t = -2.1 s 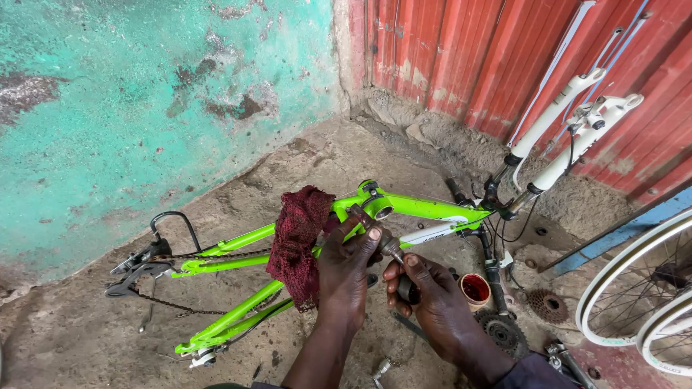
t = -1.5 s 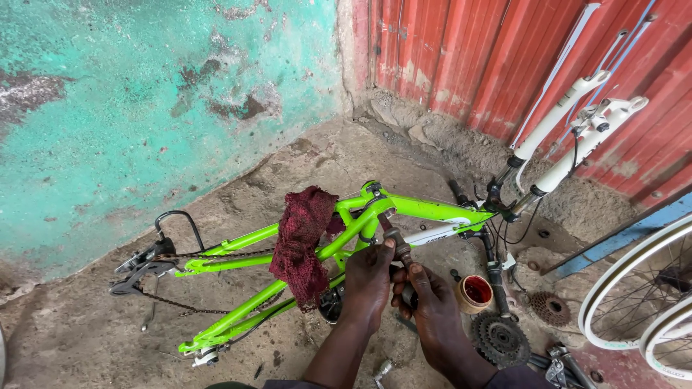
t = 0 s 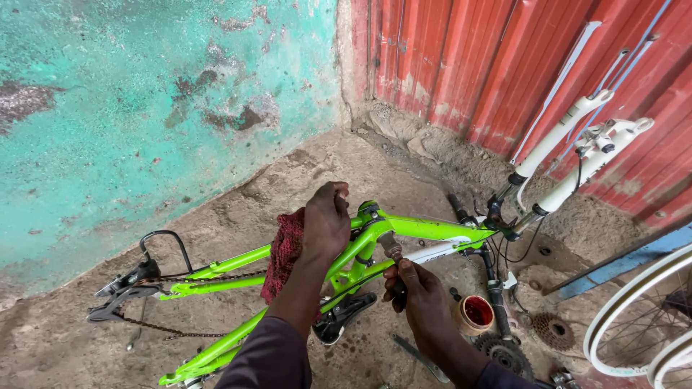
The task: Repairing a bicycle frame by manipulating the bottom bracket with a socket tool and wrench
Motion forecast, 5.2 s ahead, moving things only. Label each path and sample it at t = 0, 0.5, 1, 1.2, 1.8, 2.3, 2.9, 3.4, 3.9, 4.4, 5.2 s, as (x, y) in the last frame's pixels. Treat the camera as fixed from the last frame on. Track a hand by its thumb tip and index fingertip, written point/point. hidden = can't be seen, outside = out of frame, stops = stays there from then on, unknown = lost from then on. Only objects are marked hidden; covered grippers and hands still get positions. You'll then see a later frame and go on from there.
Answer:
steel bottom bracket spindle: (394, 250) (394, 255) (407, 264) (402, 255) (390, 256) (396, 257) (404, 271) (396, 260) (412, 280) (413, 290) (392, 255)
small steel bearing ring: (391, 247) (393, 254) (413, 279) (409, 269) (392, 268) (400, 269) (407, 261) (395, 247) (420, 268) (421, 277) (391, 247)
dark bottom bracket cup: (399, 293) (399, 301) (414, 332) (411, 331) (441, 291) (437, 292) (450, 285) (445, 288) (447, 281) (446, 284) (430, 294)
left hand: (339, 196)/(347, 190) (345, 200)/(346, 192) (414, 261)/(385, 303) (411, 254)/(412, 283) (389, 245)/(403, 257) (401, 251)/(405, 255) (415, 264)/(423, 277) (401, 255)/(412, 257) (418, 267)/(432, 287) (424, 275)/(432, 291) (397, 250)/(405, 248)
right hand: (405, 260)/(384, 277) (405, 264)/(384, 285) (426, 298)/(400, 310) (421, 296)/(397, 308) (435, 254)/(417, 266) (432, 251)/(418, 282) (439, 243)/(424, 258) (436, 248)/(427, 270) (431, 249)/(430, 265) (429, 249)/(433, 270) (428, 252)/(420, 271)

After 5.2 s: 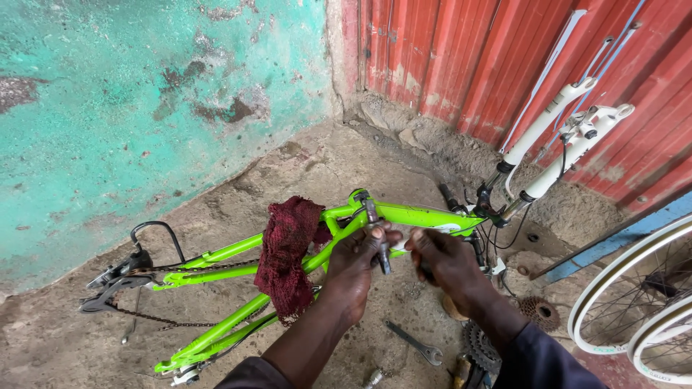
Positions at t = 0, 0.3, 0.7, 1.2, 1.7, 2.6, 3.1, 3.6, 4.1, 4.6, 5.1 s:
steel bottom bracket spindle: (378, 236) (372, 225) (376, 224) (383, 223) (381, 222) (389, 227) (389, 227) (373, 227) (401, 256) (439, 222) (393, 256)
small steel bearing ring: (377, 228) (382, 234) (390, 229) (396, 226) (392, 226) (400, 228) (401, 228) (387, 239) (390, 263) (395, 256) (355, 211)
dark bottom bracket cup: (415, 272) (409, 276) (419, 268) (425, 261) (425, 262) (423, 263) (423, 263) (417, 276) stops
left hand: (383, 230)/(391, 229) (379, 228)/(384, 214) (396, 238)/(396, 218) (387, 230)/(388, 219) (384, 228)/(387, 221) (401, 238)/(390, 233) (402, 238)/(398, 233) (379, 226)/(386, 226) (412, 269)/(409, 261) (401, 273)/(410, 260) (352, 211)/(356, 212)
right hand: (413, 232)/(406, 251) (394, 244)/(386, 258) (410, 235)/(400, 251) (420, 228)/(411, 244) (419, 227)/(410, 245) (423, 227)/(410, 247) (424, 226)/(416, 246) (405, 235)/(397, 277) (401, 249)/(401, 255) (443, 209)/(429, 219) (392, 247)/(386, 259)

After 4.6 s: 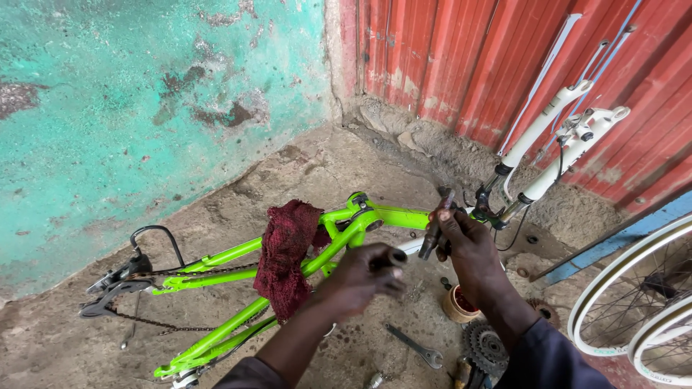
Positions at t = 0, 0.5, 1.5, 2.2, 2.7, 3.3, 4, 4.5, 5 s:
steel bottom bracket spindle: (437, 225) (392, 259) (377, 242) (371, 238) (362, 233) (371, 234) (362, 234) (382, 231) (387, 234)
small steel bearing ring: (394, 258) (353, 214) (355, 225) (354, 217) (327, 207) (327, 202) (321, 198) (335, 208) (337, 211)
dark bottom bracket cup: (413, 281) (412, 282) (408, 274) (402, 279) (403, 279) (409, 277) (403, 278) (430, 265) (434, 263)
left hand: (400, 275)/(408, 262) (350, 214)/(354, 215) (348, 211)/(360, 209) (349, 207)/(354, 199) (313, 196)/(325, 199) (321, 199)/(317, 192) (320, 199)/(336, 200) (333, 212)/(341, 213) (334, 212)/(344, 212)
right hand: (441, 212)/(427, 222) (390, 250)/(385, 262) (395, 246)/(397, 256) (388, 253)/(386, 271) (391, 252)/(390, 268) (396, 249)/(397, 263) (389, 251)/(390, 270) (416, 241)/(412, 258) (422, 237)/(415, 254)

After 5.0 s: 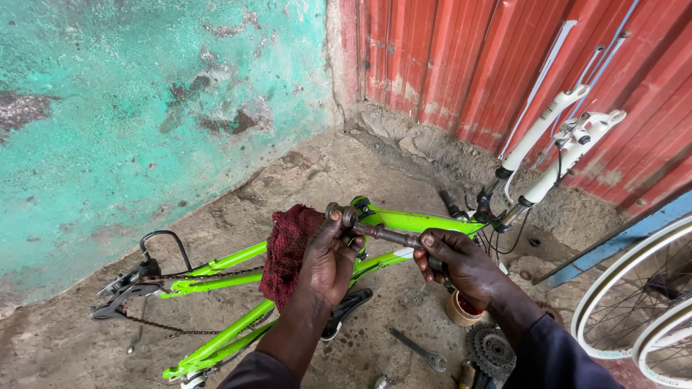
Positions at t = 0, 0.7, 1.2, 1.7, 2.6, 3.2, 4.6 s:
steel bottom bracket spindle: (389, 236) (389, 231) (384, 238) (379, 240) (394, 223) (399, 249) (399, 255)
small steel bearing ring: (341, 214) (358, 217) (358, 214) (354, 216) (371, 227) (384, 234) (384, 259)
dark bottom bracket cup: (436, 264) (426, 263) (418, 278) (409, 279) (414, 273) (428, 265) hidden
left hand: (338, 215)/(347, 215) (364, 219)/(368, 219) (359, 222)/(363, 214) (355, 216)/(359, 210) (376, 232)/(381, 224) (397, 236)/(403, 238) (403, 266)/(395, 256)
right hand: (423, 238)/(417, 256) (416, 235)/(409, 251) (403, 249)/(405, 266) (397, 249)/(395, 272) (408, 234)/(406, 263) (414, 230)/(405, 243) (415, 234)/(402, 243)

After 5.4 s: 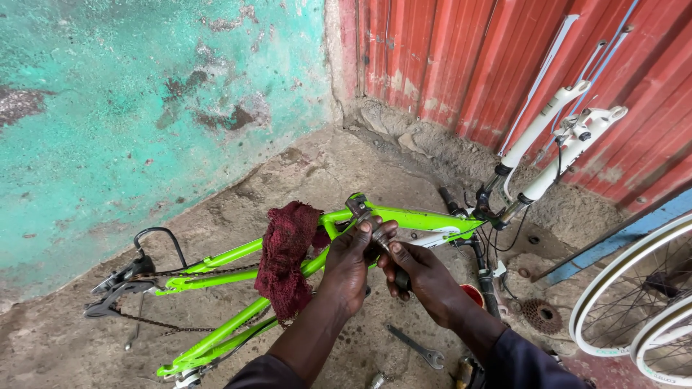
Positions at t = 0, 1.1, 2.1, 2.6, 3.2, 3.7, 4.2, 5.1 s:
steel bottom bracket spindle: (374, 233) (388, 251) (379, 242) (382, 239) (381, 239) (377, 233) (371, 227) (361, 212)
small steel bearing ring: (371, 226) (386, 246) (375, 232) (377, 232) (376, 231) (374, 229) hidden hidden
left hand: (369, 223)/(383, 222) (390, 246)/(399, 251) (385, 238)/(389, 245) (379, 240)/(388, 256) (378, 242)/(388, 248) (374, 235)/(378, 230) (369, 228)/(377, 226) (361, 236)/(346, 256)
right hand: (393, 243)/(382, 266) (405, 273)/(397, 302) (391, 255)/(386, 278) (393, 252)/(387, 274) (390, 255)/(385, 279) (386, 245)/(380, 269) (382, 239)/(374, 256) (373, 227)/(365, 248)

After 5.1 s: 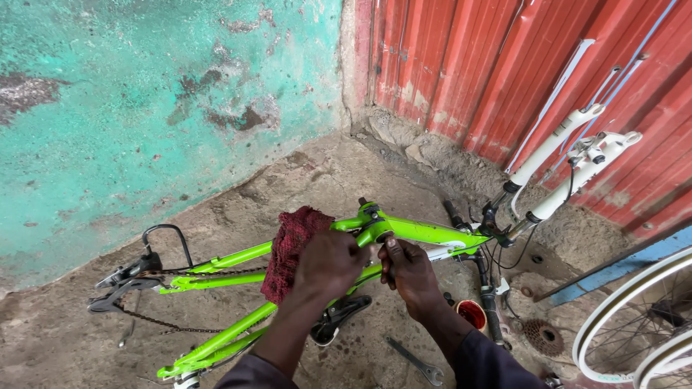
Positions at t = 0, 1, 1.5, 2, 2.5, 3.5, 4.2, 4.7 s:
dark bottom bracket cup: hidden (404, 265) (398, 263) (394, 253) (392, 247) (389, 238) stops
left hand: (377, 246)/(361, 266) (366, 253)/(336, 218) (366, 252)/(337, 219) (367, 250)/(338, 219) stops
right hand: (388, 238)/(379, 259) (405, 262)/(407, 257) (403, 270)/(403, 256) (401, 251)/(399, 256) (392, 249)/(399, 243) (381, 236)/(396, 236) (397, 230)/(379, 246) (382, 238)/(394, 248)

